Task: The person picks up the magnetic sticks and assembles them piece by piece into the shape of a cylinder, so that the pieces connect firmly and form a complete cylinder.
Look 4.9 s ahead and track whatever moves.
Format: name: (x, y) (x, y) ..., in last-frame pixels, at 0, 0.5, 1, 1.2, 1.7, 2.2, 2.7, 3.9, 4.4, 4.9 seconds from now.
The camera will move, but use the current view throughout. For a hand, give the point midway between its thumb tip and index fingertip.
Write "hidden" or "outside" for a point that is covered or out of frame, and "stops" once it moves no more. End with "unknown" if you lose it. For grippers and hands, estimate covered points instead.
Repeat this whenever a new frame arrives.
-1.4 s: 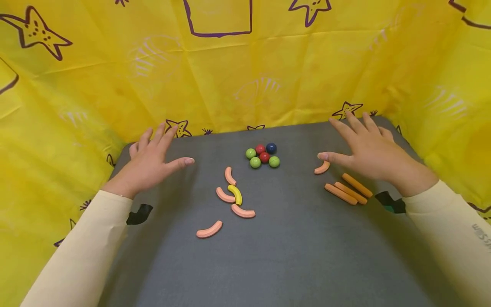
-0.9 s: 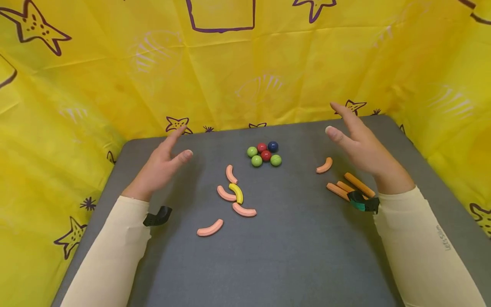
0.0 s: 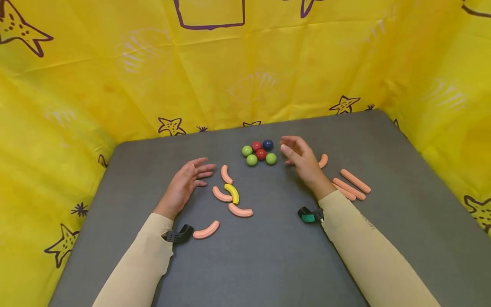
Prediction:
green magnetic ball: (271, 159) (271, 159) (274, 166) (276, 165) (286, 163) (289, 164) (288, 164) (280, 175) (278, 177) (278, 178)
curved pink magnetic stick: (221, 196) (221, 196) (220, 195) (218, 192) (213, 179) (219, 172) (242, 167) (259, 185) stops
left hand: (197, 163) (216, 184) (221, 198) (220, 194) (213, 177) (222, 172) (244, 167) (260, 183) stops
right hand: (280, 143) (267, 161) (270, 166) (271, 165) (279, 160) (283, 163) (285, 165) (276, 175) (274, 178) (273, 179)

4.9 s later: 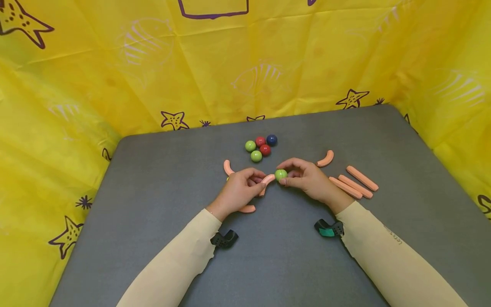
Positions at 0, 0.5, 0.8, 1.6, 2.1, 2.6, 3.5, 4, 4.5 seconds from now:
green magnetic ball: (250, 146) (250, 146) (250, 146) (250, 146) (250, 146) (250, 146) (247, 147) (241, 145) (245, 157)
left hand: (265, 181) (261, 179) (259, 173) (227, 144) (225, 129) (236, 126) (247, 145) (241, 142) (245, 157)

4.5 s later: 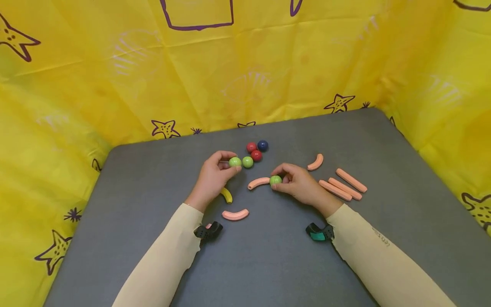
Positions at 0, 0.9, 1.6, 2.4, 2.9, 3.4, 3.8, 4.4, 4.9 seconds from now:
green magnetic ball: (275, 181) (279, 180) (281, 201) stops
green magnetic ball: (236, 163) (249, 183) (253, 186) (263, 179) stops
curved pink magnetic stick: (259, 182) (263, 177) (270, 187) (277, 184) stops
curved pink magnetic stick: (216, 176) (216, 176) (216, 176) (216, 176) (216, 176) (215, 175) (210, 174) (219, 171) (235, 179)
left hand: (235, 162) (249, 184) (253, 187) (220, 153) (200, 152) (212, 169) (212, 171) (225, 168) (241, 177)

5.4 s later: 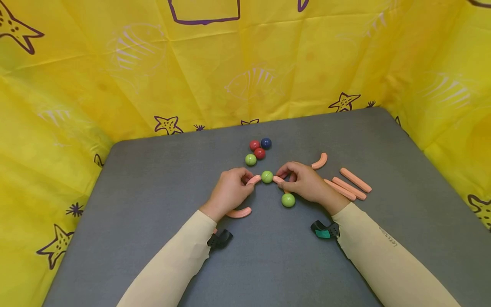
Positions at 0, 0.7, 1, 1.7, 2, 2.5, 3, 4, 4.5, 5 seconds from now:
green magnetic ball: (288, 200) (288, 199) (289, 200) (290, 203) (289, 204) (285, 209) (280, 209) stops
green magnetic ball: (267, 177) (267, 177) (268, 177) (277, 175) (281, 175) (286, 178) stops
green magnetic ball: (251, 159) (251, 159) (251, 159) (251, 159) (251, 159) (251, 159) (251, 159) (247, 165) (255, 176) (257, 177)
curved pink magnetic stick: (281, 182) (281, 182) (282, 182) (288, 182) (290, 182) (295, 198) stops
curved pink magnetic stick: (252, 181) (253, 182) (252, 183) (260, 176) (263, 175) (269, 175) stops
left hand: (253, 182) (253, 184) (251, 177) (224, 153) (221, 151) (219, 140) (222, 133) (248, 166) (257, 179) (259, 180)

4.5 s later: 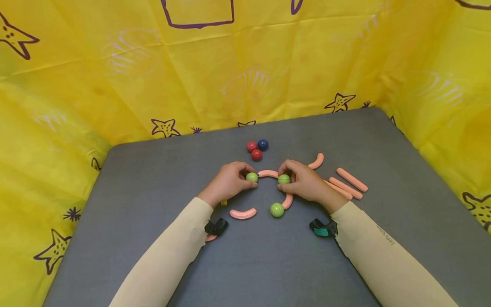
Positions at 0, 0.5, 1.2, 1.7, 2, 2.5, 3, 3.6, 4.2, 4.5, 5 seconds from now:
curved pink magnetic stick: (243, 215) (243, 215) (243, 215) (243, 215) (243, 215) (251, 206) (250, 198) stops
left hand: (254, 180) (256, 181) (239, 164) (236, 174) (254, 206) (254, 206) (249, 193) (245, 187) (246, 189) (246, 188) (248, 185)

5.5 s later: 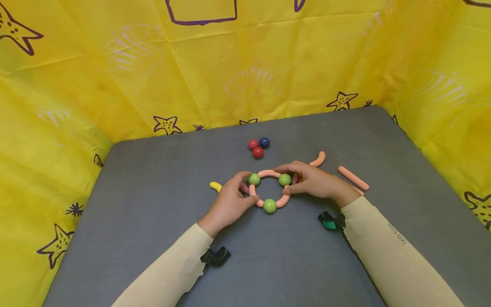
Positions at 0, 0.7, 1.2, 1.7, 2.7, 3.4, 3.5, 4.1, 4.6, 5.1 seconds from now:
green magnetic ball: (269, 206) (270, 208) (283, 211) (286, 211) (286, 212) (287, 212) (286, 212) (285, 208) stops
green magnetic ball: (285, 180) (284, 180) (282, 180) (281, 179) (274, 182) (273, 182) (274, 182) (272, 180) stops
green magnetic ball: (255, 179) (253, 181) (254, 193) (256, 197) (253, 205) (252, 205) (252, 205) (252, 202) stops
curved pink magnetic stick: (269, 173) (268, 175) (265, 181) (266, 181) (259, 188) (259, 187) (258, 188) (257, 185) (257, 185) (253, 189)
curved pink magnetic stick: (254, 196) (254, 198) (264, 210) (267, 214) (267, 219) (267, 218) (268, 218) (267, 216) stops
straight pink magnetic stick: (354, 178) (354, 178) (354, 178) (354, 178) (354, 178) (351, 175) (350, 174) (341, 164) (292, 177) (255, 181)
left hand: (252, 186) (253, 186) (254, 194) (258, 198) (251, 208) (251, 207) (251, 207) (250, 205) stops
right hand: (277, 181) (280, 185) (280, 179) (286, 162) (352, 149) (341, 167) (342, 166) (337, 159) (289, 174) (251, 181)

